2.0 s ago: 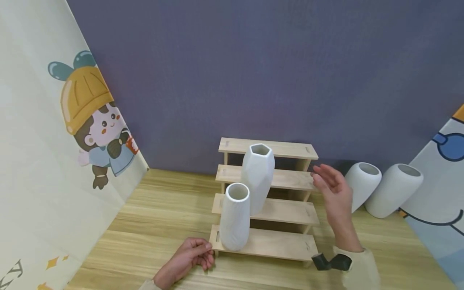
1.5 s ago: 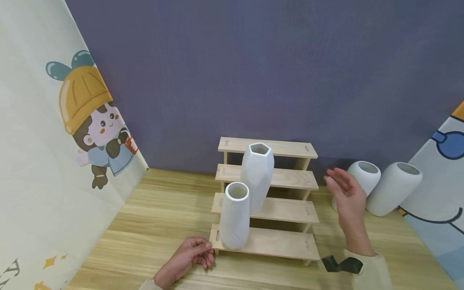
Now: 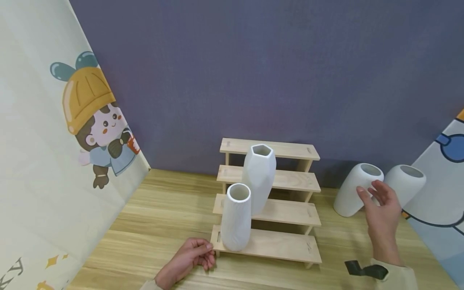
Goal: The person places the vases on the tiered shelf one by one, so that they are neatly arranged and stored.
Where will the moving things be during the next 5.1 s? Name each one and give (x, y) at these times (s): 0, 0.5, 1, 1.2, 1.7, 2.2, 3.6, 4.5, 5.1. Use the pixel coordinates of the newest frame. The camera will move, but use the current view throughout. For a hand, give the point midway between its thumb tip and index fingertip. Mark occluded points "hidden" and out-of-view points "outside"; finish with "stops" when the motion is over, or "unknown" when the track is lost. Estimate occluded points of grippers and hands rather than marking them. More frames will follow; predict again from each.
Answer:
white rounded ceramic vase: (357, 189) (357, 189) (357, 189) (357, 189) (357, 189) (357, 189) (358, 190) (349, 206) (351, 213)
right hand: (373, 185) (381, 185) (383, 185) (383, 185) (379, 182) (376, 179) (369, 176) (365, 189) (367, 193)

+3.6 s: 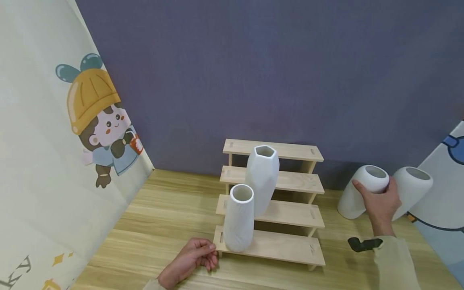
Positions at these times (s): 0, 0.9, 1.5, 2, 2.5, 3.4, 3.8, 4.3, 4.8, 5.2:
white rounded ceramic vase: (362, 192) (357, 204) (359, 210) (360, 215) (361, 219) (361, 227) (363, 230) (364, 235) (364, 240) (366, 244)
right hand: (374, 177) (369, 191) (372, 196) (373, 199) (374, 203) (375, 211) (378, 216) (379, 221) (379, 228) (381, 231)

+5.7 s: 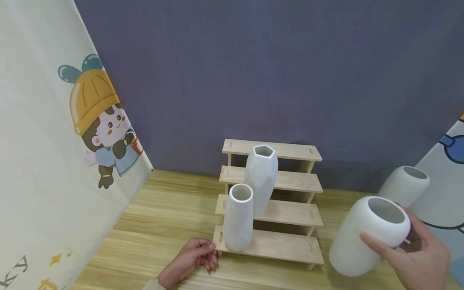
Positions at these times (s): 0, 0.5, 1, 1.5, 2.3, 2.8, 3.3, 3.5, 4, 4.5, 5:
white rounded ceramic vase: (368, 235) (361, 238) (349, 238) (336, 236) (322, 224) (316, 213) (314, 201) (313, 196) (311, 185) (309, 175) (311, 165)
right hand: (382, 222) (375, 224) (361, 224) (346, 224) (331, 209) (326, 197) (323, 183) (322, 178) (320, 164) (317, 153) (319, 142)

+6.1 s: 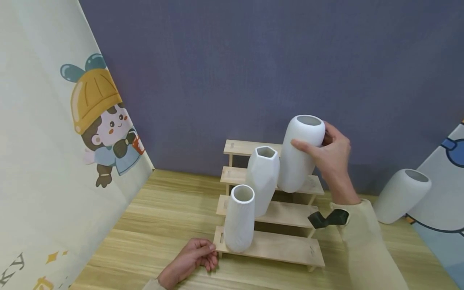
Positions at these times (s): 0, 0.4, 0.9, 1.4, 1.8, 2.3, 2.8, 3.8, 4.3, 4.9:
white rounded ceramic vase: (299, 154) (294, 149) (288, 147) (282, 151) (280, 152) (281, 152) (281, 152) (283, 148) stops
right hand: (307, 130) (300, 124) (293, 124) (285, 129) (284, 129) (285, 131) (288, 131) (313, 141) (330, 148) (345, 162)

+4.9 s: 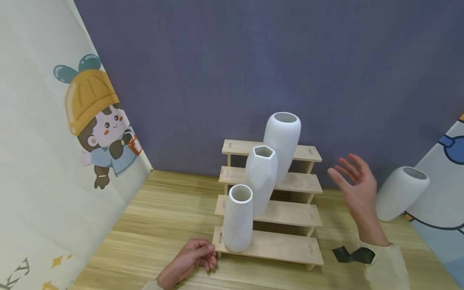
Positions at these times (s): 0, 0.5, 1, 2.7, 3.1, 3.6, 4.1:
right hand: (344, 163) (362, 178) (379, 191) (420, 196) (424, 191) (425, 192) (421, 186)

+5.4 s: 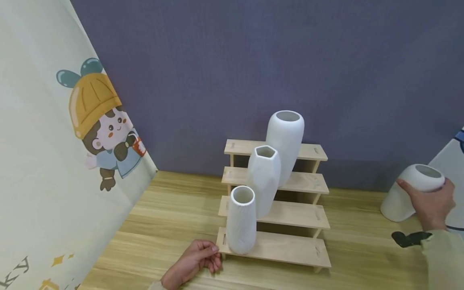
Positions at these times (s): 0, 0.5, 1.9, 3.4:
white rounded ceramic vase: (411, 193) (411, 193) (415, 196) (419, 212)
right hand: (431, 181) (427, 180) (433, 181) (430, 200)

